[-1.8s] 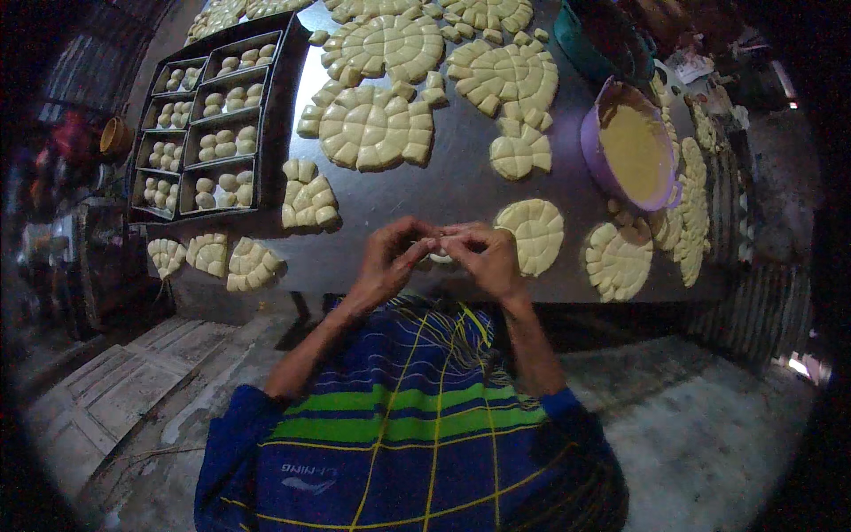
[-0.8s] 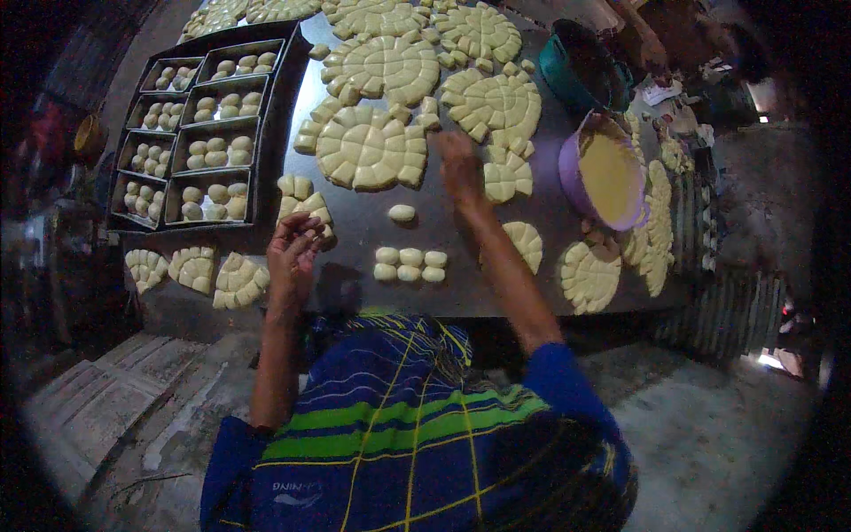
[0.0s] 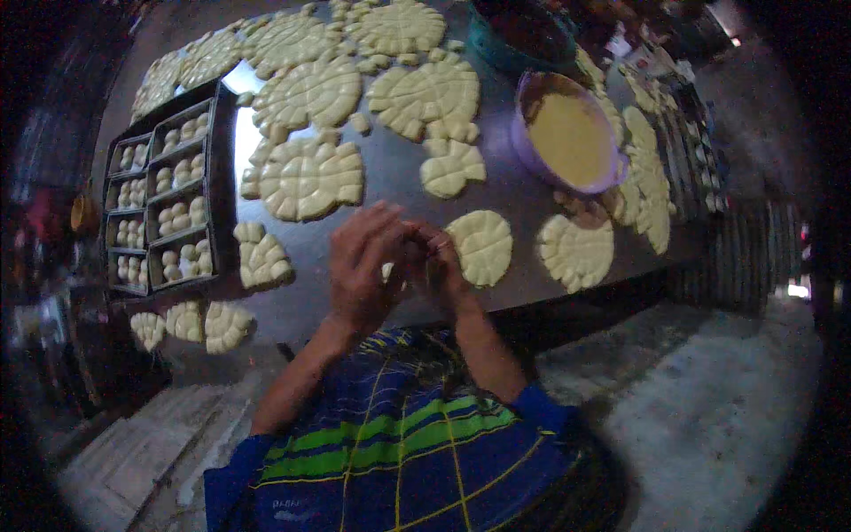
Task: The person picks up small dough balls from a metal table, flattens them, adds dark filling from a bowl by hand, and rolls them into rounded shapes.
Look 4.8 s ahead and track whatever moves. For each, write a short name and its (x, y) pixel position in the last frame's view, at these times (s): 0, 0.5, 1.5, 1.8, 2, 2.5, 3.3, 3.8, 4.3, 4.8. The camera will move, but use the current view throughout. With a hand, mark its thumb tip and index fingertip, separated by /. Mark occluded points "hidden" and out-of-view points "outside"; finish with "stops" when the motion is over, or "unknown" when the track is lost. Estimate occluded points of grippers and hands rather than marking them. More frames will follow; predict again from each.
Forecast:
small dough piece: (443, 179) (533, 265) (516, 42) (511, 54) (518, 56) (530, 50) (417, 219) (342, 250) (288, 296) (285, 270)
left hand: (402, 248)/(400, 225) (533, 283)/(534, 248) (341, 262)/(345, 263) (289, 305)/(294, 303) (300, 290)/(304, 288) (306, 278)/(309, 275) (377, 226)/(398, 224) (357, 253)/(354, 241) (293, 263)/(314, 259) (297, 269)/(303, 251)
right hand: (419, 250)/(407, 218) (491, 267)/(482, 243) (516, 48)/(511, 44) (510, 57)/(499, 54) (514, 61)/(501, 59) (522, 51)/(509, 49) (439, 223)/(441, 173) (393, 268)/(371, 258) (326, 291)/(308, 275) (314, 276)/(316, 257)

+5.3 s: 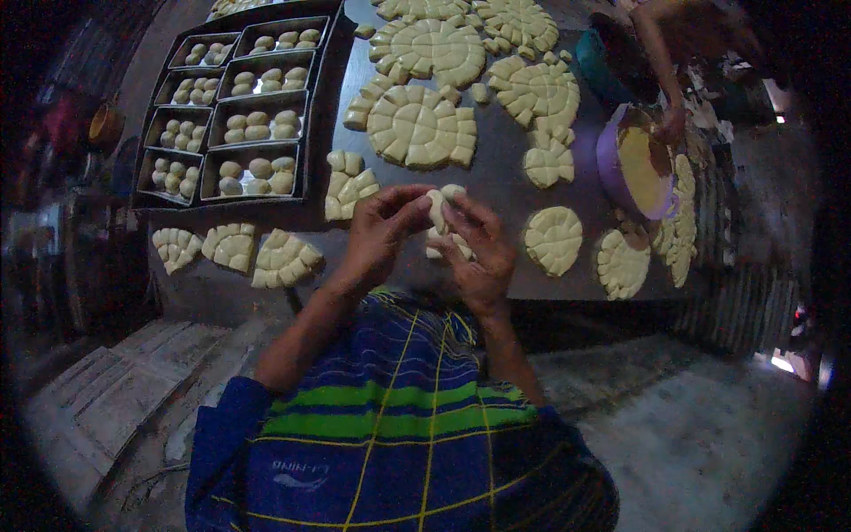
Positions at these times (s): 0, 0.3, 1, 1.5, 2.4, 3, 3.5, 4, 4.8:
small dough piece: (439, 210) (439, 230) (448, 239) (446, 202) stops
small dough piece: (565, 173) (565, 173) (565, 173) (565, 173) (556, 169) (585, 225) (610, 227) (634, 229) (631, 205)
left hand: (427, 204)/(433, 193) (431, 223)/(438, 218) (443, 242)/(440, 198) (385, 200)/(381, 170) (405, 213)/(397, 199) (488, 217)/(480, 205) (610, 261)/(620, 245) (606, 246)/(604, 227) (509, 228)/(508, 223)
right hand: (438, 236)/(445, 212) (446, 243)/(441, 224) (451, 243)/(453, 227) (452, 211)/(453, 198) (559, 176)/(561, 167) (586, 238)/(579, 218) (586, 262)/(574, 246) (636, 238)/(628, 220) (633, 211)/(625, 201)

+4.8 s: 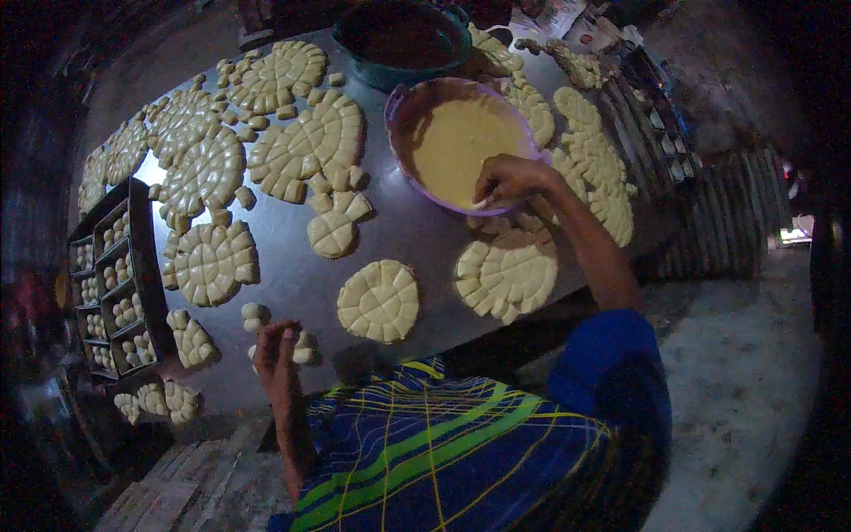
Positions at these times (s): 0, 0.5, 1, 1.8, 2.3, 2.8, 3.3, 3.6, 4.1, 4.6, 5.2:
small dough piece: (481, 202) (401, 245) (289, 332) (242, 373) (220, 347) (240, 344) (249, 346) (255, 351) (260, 343) (271, 355) (268, 314)
left hand: (289, 333)/(291, 326) (352, 307)/(375, 294) (290, 319)/(304, 312) (257, 345)/(268, 335) (248, 324)/(263, 312) (268, 331)/(269, 315) (265, 328)/(274, 316) (264, 327)/(278, 320) (270, 341)/(281, 334) (278, 351)/(279, 343) (230, 329)/(213, 295)
right hand: (492, 205)/(477, 199) (426, 246)/(404, 210) (342, 317)/(328, 283) (299, 351)/(281, 332) (261, 351)/(246, 334) (273, 328)/(271, 311) (278, 332)/(278, 323) (284, 353)/(270, 338) (287, 341)/(281, 323) (290, 348)/(293, 345) (290, 312)/(285, 299)

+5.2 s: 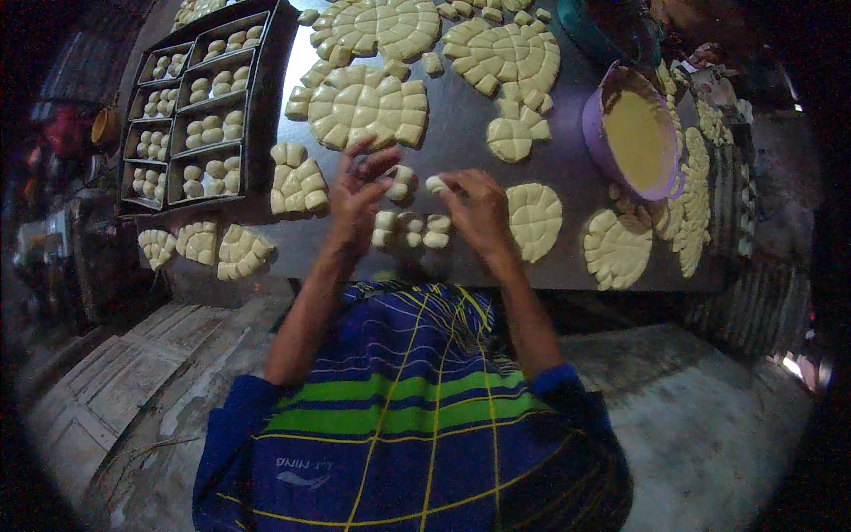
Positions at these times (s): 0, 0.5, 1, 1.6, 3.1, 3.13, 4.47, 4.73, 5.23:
small dough piece: (436, 184) (419, 179) (426, 178) stops
small dough piece: (432, 64) (432, 64) (431, 60) hidden (597, 47) (597, 46) (578, 39) (540, 148) (474, 202)
left hand: (390, 182)/(373, 139) (296, 194)/(289, 175) (308, 195)/(302, 179) (527, 239)/(525, 212) (320, 244)/(323, 243) (319, 245)/(322, 245) (423, 204)/(431, 198) (499, 172)/(509, 164) (431, 189)/(447, 192)
right hand: (446, 193)/(448, 177) (431, 178)/(432, 169) (425, 60)/(433, 55) (461, 234)/(453, 214) (598, 45)/(582, 40) (601, 45)/(585, 40) (601, 59)/(579, 22) (562, 165)/(550, 98) (499, 221)/(504, 182)

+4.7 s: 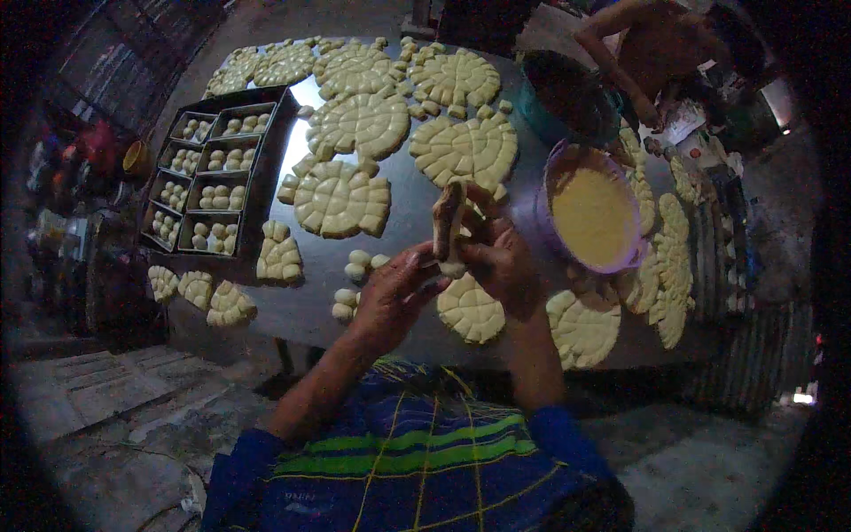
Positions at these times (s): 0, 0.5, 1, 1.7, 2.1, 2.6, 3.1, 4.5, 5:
small dough piece: (449, 229) (405, 279) (381, 292) (375, 279) (381, 275) (386, 286) (388, 311) (375, 275) (375, 275)
small dough piece: (490, 218) (490, 218) (490, 218) (490, 218) (490, 218) (490, 218) (490, 218) (489, 219) (513, 263)
left hand: (413, 252)/(434, 246) (364, 267)/(380, 271) (362, 297)/(366, 285) (355, 269)/(368, 267) (362, 278)/(371, 263) (368, 280)/(378, 273) (375, 314)/(379, 307) (299, 268)/(301, 255) (293, 271)/(294, 263)
right hand: (463, 241)/(460, 184) (425, 296)/(427, 262) (392, 302)/(379, 285) (361, 293)/(354, 275) (379, 284)/(386, 271) (381, 290)/(382, 273) (388, 309)/(389, 307) (494, 229)/(493, 218) (519, 265)/(521, 258)

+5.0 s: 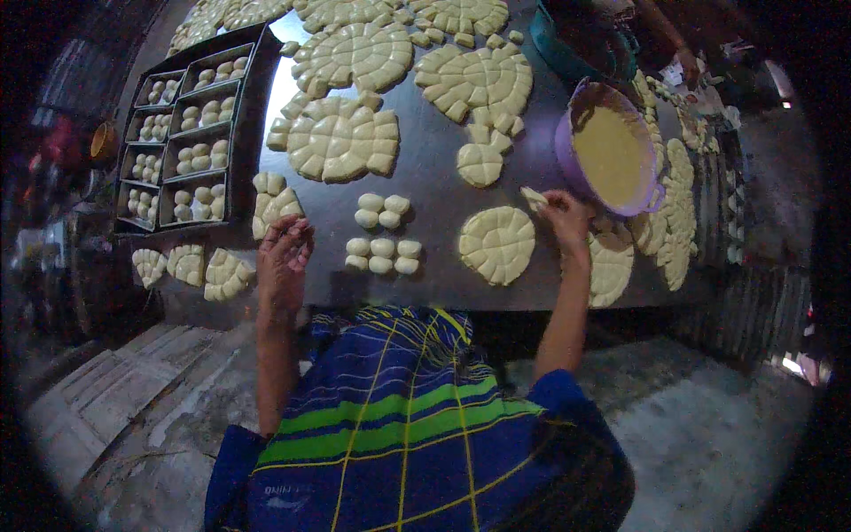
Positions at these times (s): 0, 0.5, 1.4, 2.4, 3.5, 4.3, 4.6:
small dough piece: (535, 201) (535, 213) (536, 257) (620, 197) (466, 193) (423, 231) (420, 200)
left hand: (297, 227)/(296, 217) (375, 201)/(407, 194) (527, 272)/(528, 238) (404, 229)/(405, 228) (436, 195)/(438, 192) (419, 201)/(435, 205) (413, 203)/(424, 192)
right hand: (538, 203)/(540, 194) (392, 259)/(392, 234) (495, 270)/(474, 242) (617, 201)/(605, 188) (474, 228)/(469, 201) (451, 242)/(447, 211) (426, 231)/(429, 201)

